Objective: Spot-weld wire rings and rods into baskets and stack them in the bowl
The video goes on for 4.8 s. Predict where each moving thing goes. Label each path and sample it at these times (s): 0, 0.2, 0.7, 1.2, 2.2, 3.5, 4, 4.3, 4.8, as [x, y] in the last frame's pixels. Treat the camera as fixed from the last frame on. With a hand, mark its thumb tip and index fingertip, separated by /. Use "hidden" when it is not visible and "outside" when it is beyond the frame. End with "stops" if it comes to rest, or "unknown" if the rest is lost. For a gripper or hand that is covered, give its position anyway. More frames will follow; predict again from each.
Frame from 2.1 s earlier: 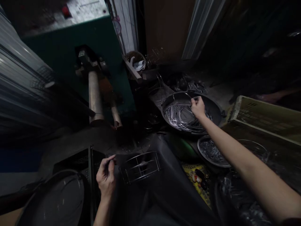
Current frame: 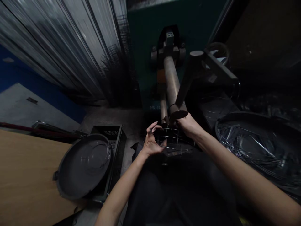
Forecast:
round wire basket: [173, 139] [171, 140] [171, 137] [176, 135] [172, 138] [171, 139] [171, 142] [168, 139] [165, 138]
U-shaped wire handle: [178, 122] [177, 124] [176, 123] [184, 110] [181, 115] [179, 113] [174, 119] [160, 121] [161, 119]
U-shaped wire handle: hidden hidden hidden hidden hidden [257, 134] [210, 106] [179, 117] [174, 123]
left hand: [166, 140]/[156, 124] [165, 139]/[155, 123] [165, 136]/[155, 119] [163, 132]/[161, 125] [163, 133]/[156, 122] [159, 136]/[154, 127] [160, 136]/[149, 121] [158, 136]/[148, 122] [155, 135]/[145, 121]
right hand: [169, 115]/[173, 114] [168, 114]/[172, 114] [168, 112]/[174, 114] [183, 109]/[183, 109] [265, 142]/[256, 137] [248, 131]/[245, 130] [211, 101]/[212, 103] [179, 105]/[180, 108] [172, 108]/[175, 110]

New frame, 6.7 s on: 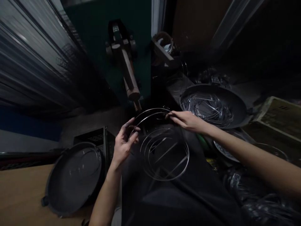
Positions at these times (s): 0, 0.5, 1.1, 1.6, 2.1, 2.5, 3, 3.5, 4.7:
round wire basket: [165, 154] [161, 152] [152, 154] [152, 153] [153, 153] [153, 154] [156, 153] [157, 153] [144, 123]
U-shaped wire handle: [151, 114] [152, 121] [144, 129] [157, 125] [159, 127] [160, 128] [164, 126] [148, 117] [138, 111]
U-shaped wire handle: [151, 109] [154, 121] [147, 129] [158, 124] [162, 124] [167, 123] [165, 125] [151, 118] [142, 109]
left hand: [138, 130]/[134, 117] [155, 122]/[159, 127] [150, 120]/[149, 123] [152, 122]/[151, 115] [150, 122]/[152, 121] [147, 121]/[152, 117] [155, 120]/[157, 119] [154, 170]/[160, 161] [140, 124]/[130, 119]
right hand: [171, 118]/[165, 119] [152, 116]/[147, 112] [154, 145]/[148, 140] [161, 157]/[159, 158] [165, 151]/[163, 156] [169, 147]/[166, 151] [163, 161]/[162, 163] [153, 137]/[157, 139] [136, 106]/[143, 103]

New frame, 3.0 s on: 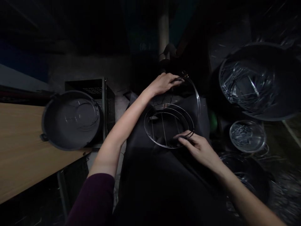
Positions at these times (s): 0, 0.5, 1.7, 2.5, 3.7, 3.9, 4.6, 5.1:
round wire basket: [168, 126] [172, 127] [174, 81] [172, 72] [162, 76] [161, 77] [162, 75] [172, 85]
U-shaped wire handle: [196, 95] [183, 73] [172, 55] hidden [161, 44] [158, 47] [159, 47] [187, 38]
U-shaped wire handle: [198, 94] [189, 75] [180, 50] hidden [171, 46] [167, 49] [169, 49] [192, 41]
left hand: [182, 83]/[184, 82] [159, 140]/[170, 134] [163, 83]/[153, 68] [161, 73]/[153, 50] [146, 74]/[142, 60] [145, 74]/[141, 61] unknown
right hand: [179, 138]/[175, 138] [182, 108]/[180, 111] [176, 37]/[185, 39] [178, 27]/[186, 30] [177, 25]/[182, 28] [173, 29]/[181, 29] [170, 30]/[176, 30] outside

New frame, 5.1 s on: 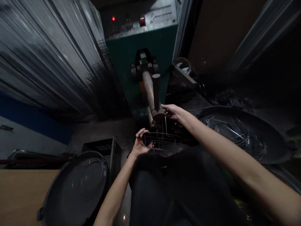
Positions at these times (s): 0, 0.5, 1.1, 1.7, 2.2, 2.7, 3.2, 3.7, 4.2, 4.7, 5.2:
round wire basket: [163, 144] [182, 146] [195, 182] outside outside [192, 223] [161, 165] [156, 146] [156, 142] [158, 142] [177, 195]
U-shaped wire handle: [162, 121] [168, 147] [178, 143] [189, 159] [186, 156] [183, 150] [183, 146] [172, 123] [170, 121] [171, 117] [160, 142]
U-shaped wire handle: [166, 121] [171, 149] [178, 140] [190, 157] [188, 155] [187, 150] [186, 152] [175, 129] [173, 126] [175, 119] [161, 140]
left hand: [150, 144]/[144, 131] [168, 147]/[172, 151] [151, 152]/[151, 157] [169, 157]/[168, 161] [169, 156]/[168, 158] [162, 149]/[161, 143] [151, 175]/[149, 171] [156, 152]/[157, 153] [156, 148]/[157, 149] [167, 161]/[167, 161] [148, 153]/[146, 139]
right hand: [160, 107]/[163, 109] [174, 164]/[168, 166] [208, 159]/[197, 150] [208, 179]/[208, 181] [204, 176]/[204, 177] [190, 161]/[197, 168] [190, 139]/[192, 144] [178, 117]/[181, 120] [175, 116]/[178, 118] [172, 114]/[181, 117] [180, 157]/[181, 157]

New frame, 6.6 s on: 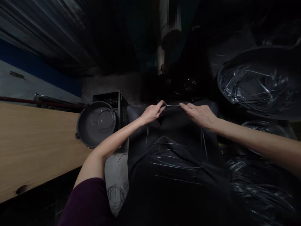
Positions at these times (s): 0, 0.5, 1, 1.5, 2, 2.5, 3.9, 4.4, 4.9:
round wire basket: [176, 163] [175, 160] [177, 153] [173, 141] [174, 139] [173, 137] [167, 119] [160, 106] [152, 97]
U-shaped wire handle: [173, 105] [172, 106] [170, 90] [165, 73] [165, 72] [166, 72] [188, 59] [189, 78] [182, 74]
U-shaped wire handle: [174, 105] [173, 106] [171, 89] [166, 73] [166, 72] [167, 72] [191, 58] [192, 81] [183, 77]
left hand: [165, 109]/[167, 107] [160, 111]/[166, 105] [158, 96]/[162, 92] [153, 78]/[156, 77] [155, 76]/[156, 75] [156, 76]/[154, 80] [144, 113]/[147, 115] [142, 98]/[143, 104] [135, 92]/[140, 93]
right hand: [188, 112]/[179, 105] [187, 110]/[177, 104] [184, 94]/[175, 88] [181, 76]/[172, 73] [180, 75]/[172, 72] [176, 73]/[177, 75] [227, 80]/[213, 81] [255, 129]/[252, 132] [267, 122]/[261, 125]

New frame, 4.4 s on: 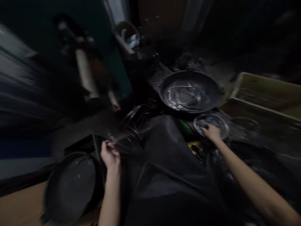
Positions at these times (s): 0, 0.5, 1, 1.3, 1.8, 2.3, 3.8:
round wire basket: [125, 139] [113, 136] [105, 139] [106, 136] [106, 135] [106, 135] [108, 139]
U-shaped wire handle: [136, 110] [127, 111] [118, 112] [119, 111] [119, 110] [120, 110] [123, 113]
U-shaped wire handle: [140, 111] [129, 113] [121, 115] [122, 113] [122, 112] [123, 112] [127, 117]
small metal wire piece: hidden hidden [128, 121] [120, 118] [115, 118] [116, 118] [126, 125]
left hand: [104, 141]/[108, 145] [94, 140]/[102, 137] [88, 142]/[97, 138] [89, 140]/[98, 136] [91, 139]/[100, 136] [92, 138]/[101, 135] [93, 141]/[102, 138]
right hand: [202, 125]/[202, 128] [200, 120]/[200, 122] [126, 122]/[131, 123] [116, 118]/[124, 121] [113, 119]/[122, 119] [114, 119]/[122, 119] [124, 124]/[130, 124]

